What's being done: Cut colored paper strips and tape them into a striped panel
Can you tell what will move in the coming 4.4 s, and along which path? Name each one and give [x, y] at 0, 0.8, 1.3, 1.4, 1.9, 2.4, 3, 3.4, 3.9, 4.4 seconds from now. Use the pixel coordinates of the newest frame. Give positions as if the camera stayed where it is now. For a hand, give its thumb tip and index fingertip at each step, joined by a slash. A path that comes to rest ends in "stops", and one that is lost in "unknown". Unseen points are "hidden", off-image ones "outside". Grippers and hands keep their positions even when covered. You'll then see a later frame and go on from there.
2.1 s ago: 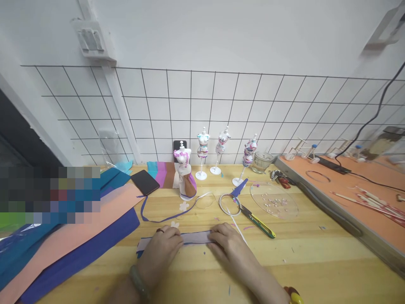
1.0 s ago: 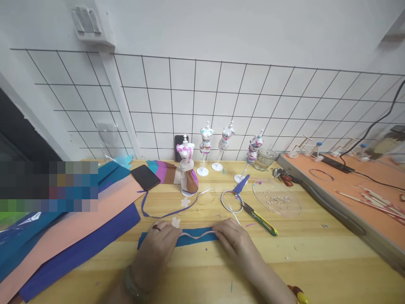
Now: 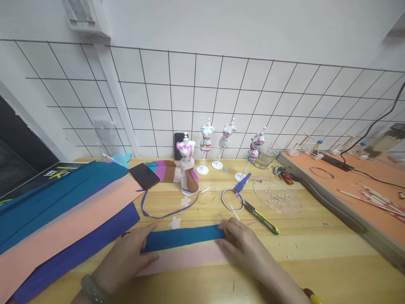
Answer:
teal paper strip: [185, 236] [187, 235] [187, 232] [187, 232] [188, 230] [187, 235] [190, 229] [194, 236] [205, 283] [205, 296]
yellow and black thread snips: [261, 218] [261, 218] [261, 218] [261, 218] [261, 218] [261, 218] [261, 218] [261, 218] [253, 212] [260, 220]
left hand: [151, 249]/[159, 225] [169, 236]/[173, 244] [168, 233]/[173, 241] [168, 231]/[174, 237] [171, 234]/[176, 237] [167, 239]/[174, 245] [170, 238]/[173, 246] [166, 233]/[172, 236] [176, 287]/[183, 273] outside/[190, 285]
right hand: [223, 240]/[217, 232] [215, 236]/[210, 236] [215, 235]/[210, 233] [214, 236]/[209, 230] [212, 237]/[208, 237] [215, 231]/[212, 235] [217, 231]/[209, 228] [218, 232]/[212, 232] [252, 217]/[248, 215] [265, 225]/[262, 222]

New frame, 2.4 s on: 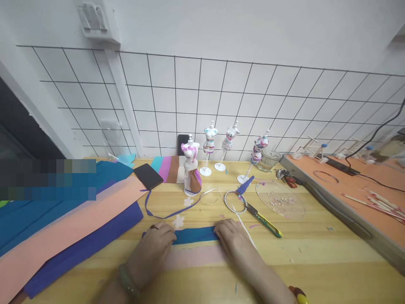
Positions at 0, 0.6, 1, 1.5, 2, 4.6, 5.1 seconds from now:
pink paper strip: [190, 257] [190, 257] [190, 257] [190, 257] [190, 257] [182, 248] [190, 246]
teal paper strip: [190, 235] [194, 229] [197, 235] [208, 281] [208, 294] hidden [212, 281]
yellow and black thread snips: [263, 220] [263, 220] [263, 220] [256, 214] [262, 223] [202, 229] [204, 224]
left hand: [170, 239]/[177, 244] [173, 238]/[176, 245] [169, 232]/[175, 235] [180, 285]/[185, 272] outside/[192, 284] unknown
right hand: [217, 232]/[214, 235] [219, 232]/[212, 228] [220, 233]/[215, 232] [255, 219]/[250, 217] [267, 227]/[264, 225] [202, 250]/[199, 244] [226, 211]/[225, 215]

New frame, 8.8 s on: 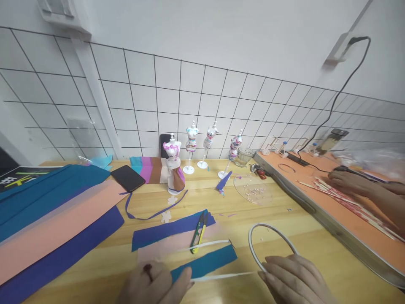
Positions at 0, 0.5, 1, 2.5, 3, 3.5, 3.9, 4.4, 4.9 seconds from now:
thin white tape roll: [273, 252] [263, 233] [259, 231] outside outside [237, 300] outside [244, 298] [243, 290]

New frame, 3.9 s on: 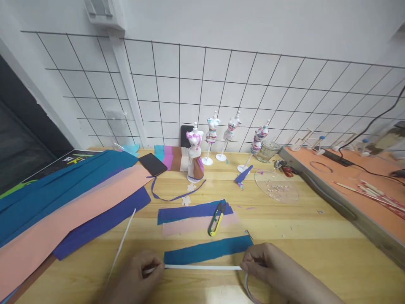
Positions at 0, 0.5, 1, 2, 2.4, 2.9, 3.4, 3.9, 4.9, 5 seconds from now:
thin white tape roll: [261, 290] [261, 280] [260, 274] [256, 275] [256, 278] [260, 281] [261, 287] [257, 285] stops
left hand: [163, 263]/[158, 278] [164, 260]/[158, 278] [163, 262]/[161, 278] [160, 268]/[157, 284] [160, 277]/[160, 295] [159, 276]/[159, 291] [156, 270]/[152, 289] [156, 260]/[154, 276] [157, 262]/[160, 275] [157, 262]/[160, 275]
right hand: [243, 265]/[254, 279] [239, 254]/[246, 263] [235, 248]/[248, 256] [234, 248]/[241, 258] [234, 248]/[241, 258] [236, 251]/[243, 263] [237, 257]/[242, 267] [234, 253]/[242, 265] stops

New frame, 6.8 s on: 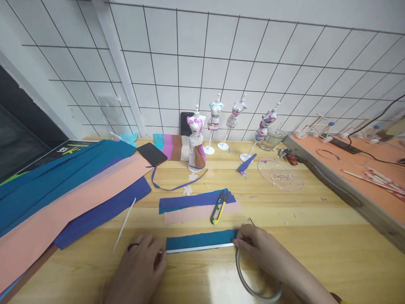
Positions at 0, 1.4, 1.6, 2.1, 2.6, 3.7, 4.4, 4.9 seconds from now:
thin white tape roll: [259, 272] [259, 273] [259, 273] [258, 272] [259, 272] [284, 275] [285, 269] [284, 267]
left hand: [159, 250]/[162, 259] [159, 248]/[161, 259] [158, 250]/[160, 261] [154, 247]/[155, 237] [240, 284]/[236, 248] [238, 277]/[231, 247] [238, 276]/[232, 247] [241, 274]/[233, 247]
right hand: [237, 240]/[241, 249] [239, 241]/[241, 249] [239, 241]/[241, 248] [240, 241]/[240, 247] [241, 241]/[239, 247] [259, 241]/[261, 252] [263, 240]/[265, 247] [263, 237]/[266, 247]

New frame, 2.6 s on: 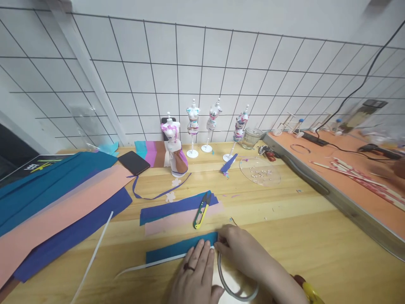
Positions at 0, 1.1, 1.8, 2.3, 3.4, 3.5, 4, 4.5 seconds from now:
thin white tape roll: [238, 273] [262, 271] [263, 265] [262, 263] [263, 262] [263, 262] [261, 261] [257, 259]
left hand: [222, 287]/[217, 251] [219, 281]/[213, 251] [219, 279]/[213, 251] [221, 277]/[214, 251] [224, 283]/[215, 253] [226, 282]/[217, 249] [236, 277]/[222, 245] [242, 269]/[233, 237]
right hand: [221, 243]/[220, 249] [239, 240]/[241, 251] [243, 239]/[245, 246] [244, 236]/[246, 245] [244, 237]/[245, 233] [243, 237]/[245, 232] [241, 236]/[245, 232] [240, 229]/[245, 234]

